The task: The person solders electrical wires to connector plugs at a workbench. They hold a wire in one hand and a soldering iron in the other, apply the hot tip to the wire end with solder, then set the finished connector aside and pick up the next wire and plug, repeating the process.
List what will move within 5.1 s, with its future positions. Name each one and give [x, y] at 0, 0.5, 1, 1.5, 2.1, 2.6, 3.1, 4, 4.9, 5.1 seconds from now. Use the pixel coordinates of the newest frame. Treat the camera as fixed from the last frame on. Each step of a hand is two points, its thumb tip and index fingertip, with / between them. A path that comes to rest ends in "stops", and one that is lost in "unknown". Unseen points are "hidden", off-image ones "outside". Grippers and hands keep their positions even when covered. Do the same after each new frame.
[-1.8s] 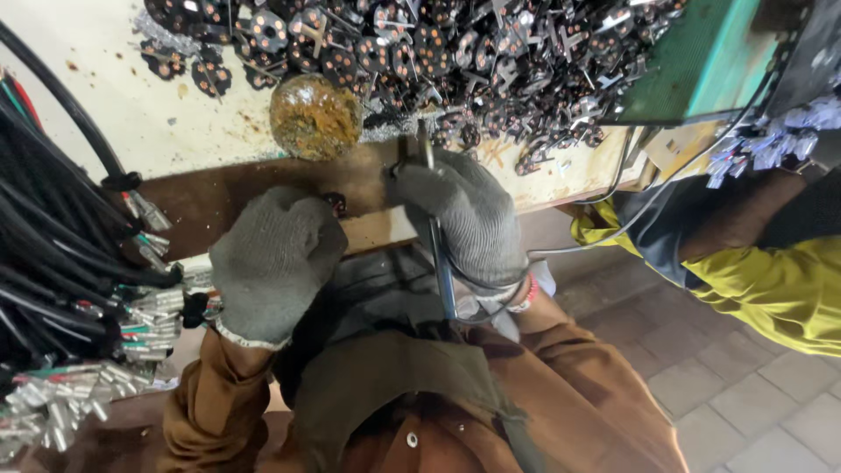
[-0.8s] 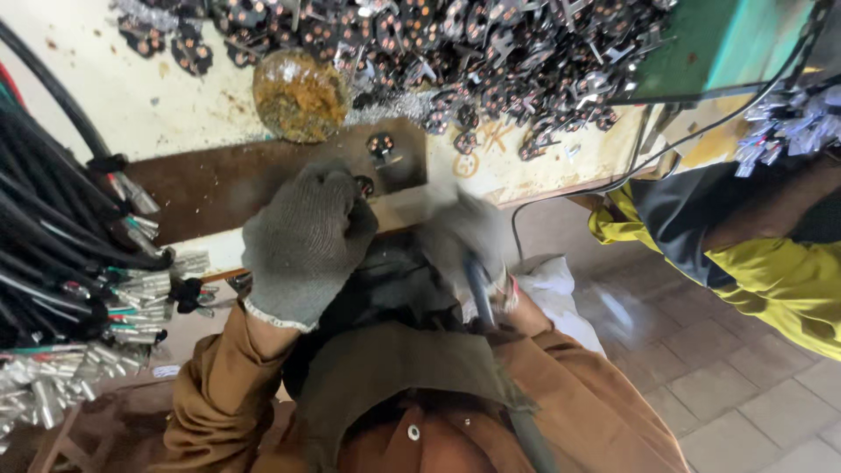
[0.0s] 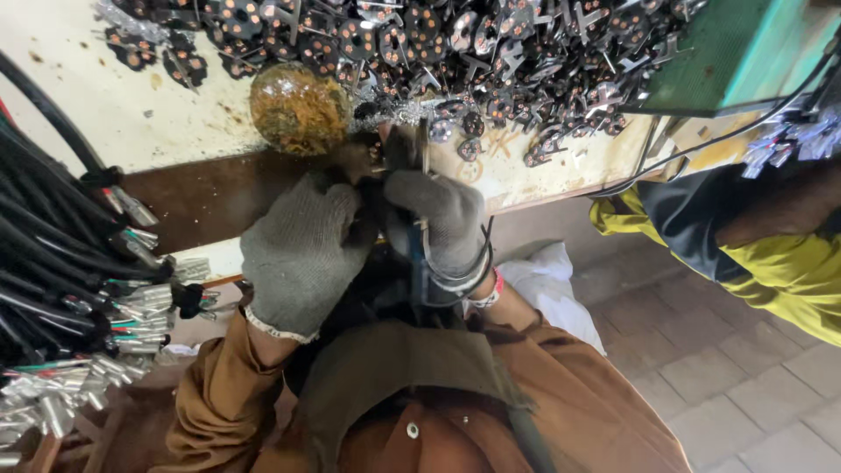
blue-handled soldering iron: [420, 223] [440, 231] [449, 228] [491, 192] [466, 215] [501, 221] [501, 293] [442, 247] [455, 230] [465, 225]
black cable with round connector attached: [360, 217] [355, 209] [309, 239] hidden hidden hidden hidden hidden hidden hidden
black cable with colored wires: hidden hidden hidden hidden [245, 307] [361, 255] [345, 233] [338, 232] [369, 242] [377, 244]
left hand: [365, 212]/[351, 207] [356, 215]/[347, 215] [308, 265]/[291, 219] [374, 221]/[376, 168] [272, 261]/[247, 223] [335, 297]/[341, 277] [344, 244]/[342, 226] [330, 231]/[330, 222] [366, 252]/[360, 247] [375, 246]/[372, 237]
right hand: [397, 216]/[397, 194] [406, 198]/[408, 179] [397, 210]/[422, 191] [457, 177]/[462, 165] [448, 184]/[439, 199] [440, 193]/[422, 175] [438, 246]/[446, 222] [376, 245]/[393, 227] [382, 237]/[395, 211] [395, 237]/[408, 213]

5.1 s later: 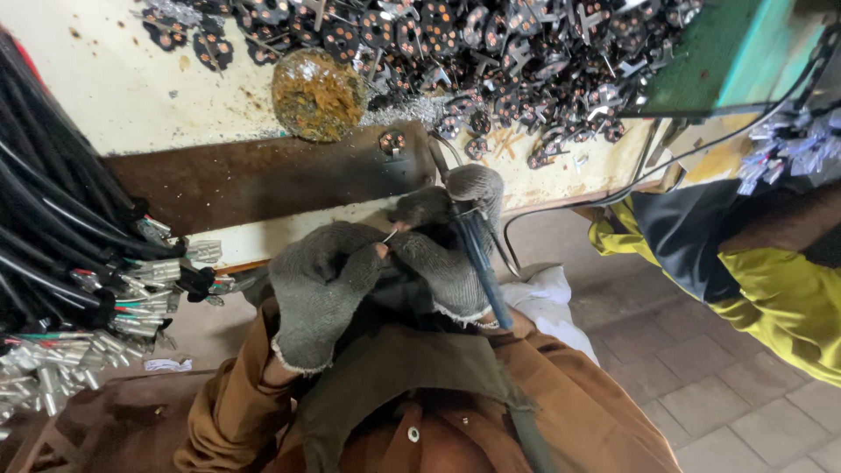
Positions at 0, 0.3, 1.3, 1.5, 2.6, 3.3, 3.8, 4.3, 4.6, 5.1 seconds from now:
blue-handled soldering iron: [468, 229] [471, 220] [455, 259] [447, 253] [440, 254] [438, 250] [489, 239] [462, 258] [437, 254] [469, 246]
round black connector plug: [392, 142] [392, 142] [365, 174] [366, 175] [363, 175] [362, 175] [363, 176] [357, 185] stops
black cable with colored wires: [381, 244] [288, 150] [351, 195] [354, 195] [354, 196] [354, 198] [354, 197] [350, 203] stops
left hand: [379, 245]/[377, 237] [286, 161]/[275, 157] [350, 192]/[351, 182] [348, 196]/[349, 184] [356, 191]/[356, 186] [358, 194]/[357, 194] [355, 197]/[354, 198] [348, 196]/[346, 196] [354, 222]/[350, 198] [356, 213]/[355, 190]
right hand: [398, 239]/[413, 215] [413, 196]/[432, 177] [422, 235]/[424, 216] [415, 235]/[419, 215] [406, 243]/[409, 222] [403, 241]/[409, 219] [453, 207]/[447, 201] [421, 230]/[424, 210] [399, 243]/[403, 217] [446, 220]/[431, 203]

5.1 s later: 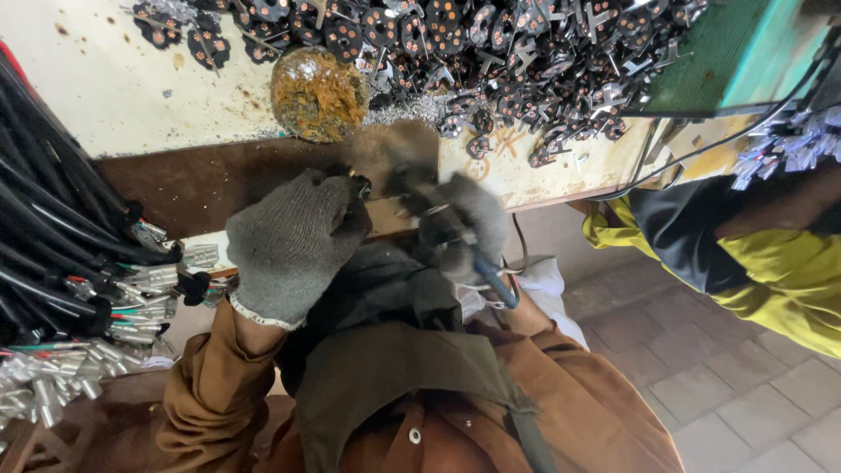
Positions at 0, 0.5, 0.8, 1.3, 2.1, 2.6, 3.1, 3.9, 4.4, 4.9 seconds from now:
blue-handled soldering iron: [469, 243] [504, 262] [506, 260] [435, 212] [444, 232] [456, 234] [460, 220] [464, 227] [478, 219] [431, 224]
round black connector plug: [359, 185] [379, 185] [379, 187] [367, 191] [349, 198] [372, 184] [353, 169] [361, 179] [244, 64] [365, 186]
black cable with colored wires: [352, 202] [367, 204] [369, 205] [361, 212] [347, 225] [373, 225] [358, 218] [374, 220] [283, 110] [367, 233]
left hand: [357, 212]/[357, 188] [370, 201]/[367, 200] [372, 208]/[370, 199] [383, 213]/[362, 207] [333, 214]/[329, 208] [355, 232]/[361, 208] [351, 229]/[352, 218] [373, 232]/[364, 220] [301, 114]/[285, 109] [358, 250]/[355, 235]
right hand: [446, 217]/[431, 199] [466, 235]/[454, 238] [455, 224]/[445, 241] [387, 186]/[410, 182] [389, 247]/[423, 198] [381, 233]/[397, 216] [378, 216]/[387, 204] [403, 231]/[434, 202] [419, 224]/[438, 201] [399, 220]/[404, 195]

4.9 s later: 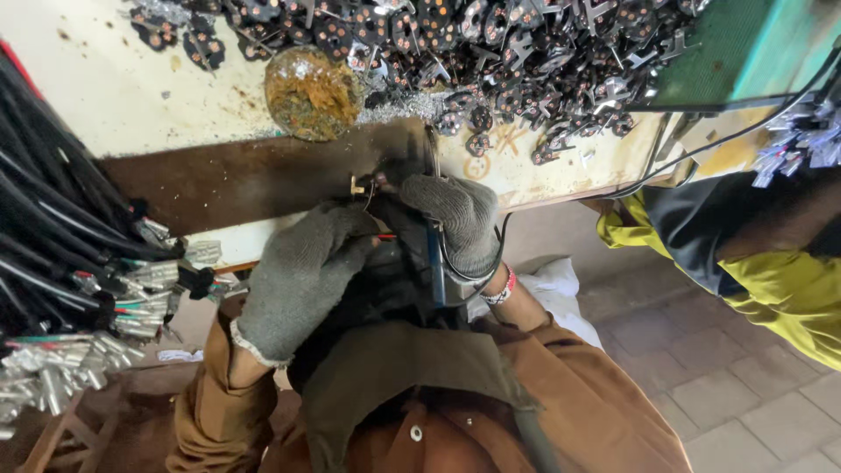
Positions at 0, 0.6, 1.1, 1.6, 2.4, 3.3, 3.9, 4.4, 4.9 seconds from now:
blue-handled soldering iron: [435, 223] [431, 233] [431, 225] [472, 253] [430, 222] [431, 265] [442, 258] [431, 268] [428, 261]
black cable with colored wires: [371, 233] [364, 207] [367, 197] stops
left hand: [361, 249]/[358, 235] [357, 215]/[356, 197] [356, 203]/[360, 191] [360, 208]/[357, 190] [367, 199]/[356, 184] [364, 204]/[360, 199] [364, 212]/[362, 196] [367, 212]/[359, 204] [363, 210]/[360, 197]
right hand: [403, 220]/[407, 194] [388, 229]/[406, 197] [388, 235]/[408, 192] [428, 233]/[426, 215] [392, 230]/[410, 197] [409, 262]/[405, 245] [411, 262]/[407, 232] [410, 246]/[413, 256] [415, 258]/[407, 241]

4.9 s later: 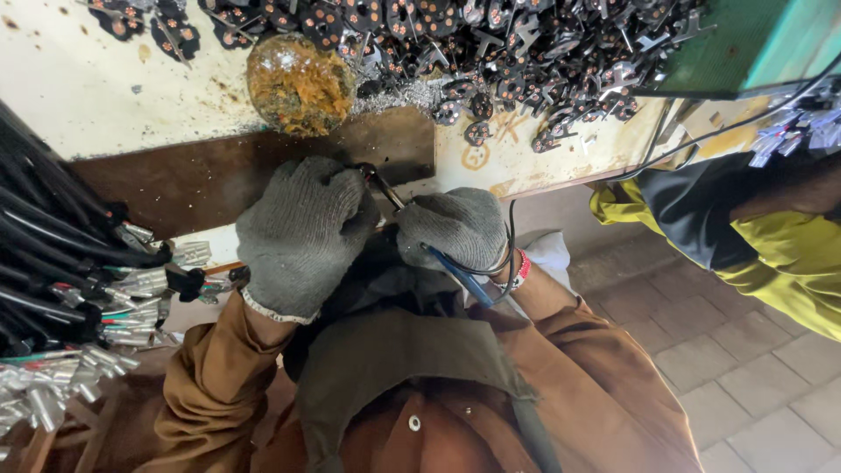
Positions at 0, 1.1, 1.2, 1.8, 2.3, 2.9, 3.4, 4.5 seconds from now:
blue-handled soldering iron: [428, 247] [532, 219] [520, 203] [399, 223] [503, 277] [431, 218] [476, 244] [502, 186]
round black connector plug: [367, 172] [332, 181] [333, 179] [338, 177] [333, 179] [353, 182] [369, 184] hidden
black cable with colored wires: [360, 188] [322, 199] [323, 198] [329, 197] [325, 199] [366, 212] [358, 204] [433, 229]
round black connector plug: [477, 133] [477, 133] [470, 144] [393, 145] [385, 150] stops
left hand: [361, 198]/[358, 186] [321, 198]/[325, 193] [325, 197]/[327, 192] [331, 195]/[327, 187] [332, 196]/[327, 187] [379, 211]/[352, 199] [364, 206]/[354, 200] [307, 232]/[296, 216]
right hand: [415, 244]/[406, 227] [482, 169]/[493, 167] [470, 168]/[486, 161] [386, 206]/[371, 186] [401, 221]/[411, 195] [401, 196]/[409, 180] [425, 230]/[430, 212] [442, 173]/[457, 151]

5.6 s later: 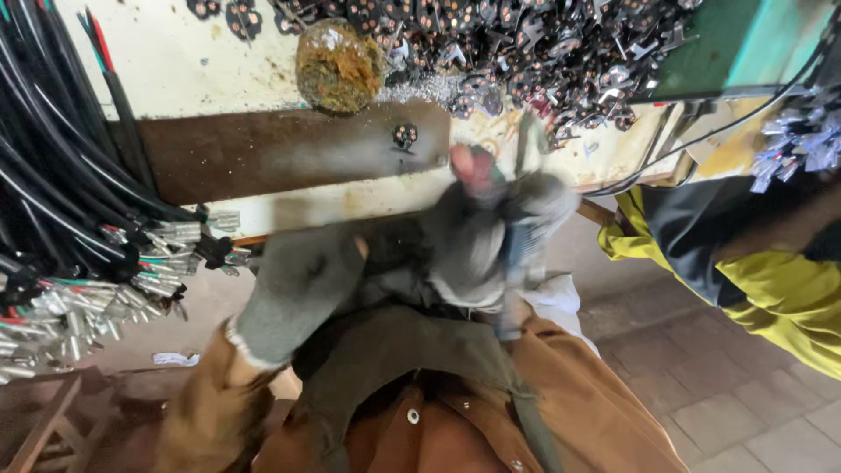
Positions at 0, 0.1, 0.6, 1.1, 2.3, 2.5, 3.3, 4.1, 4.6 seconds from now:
blue-handled soldering iron: [520, 230] [530, 217] [466, 219] [462, 228] [458, 197] [465, 202] [456, 239] [452, 243] [456, 235]
round black connector plug: [405, 135] [405, 135] [405, 135] [405, 135] [405, 141] [403, 146] [381, 163] stops
black cable with colored wires: [401, 236] [408, 244] [377, 219] [374, 220] [309, 117] [318, 136] [363, 183] [371, 191] [369, 188]
left hand: [371, 259]/[369, 230] [365, 280]/[369, 252] [368, 232]/[363, 218] [366, 237]/[364, 219] [324, 108]/[310, 94] [328, 122]/[314, 112] [360, 184]/[360, 172] [382, 198]/[369, 182] [376, 193]/[370, 179]
right hand: [473, 199]/[458, 182] [487, 179]/[459, 170] [399, 203]/[416, 181] [380, 238]/[398, 210] [407, 165]/[435, 169] [410, 168]/[436, 146] [428, 227]/[433, 207] [420, 241]/[423, 221] [425, 236]/[425, 209]

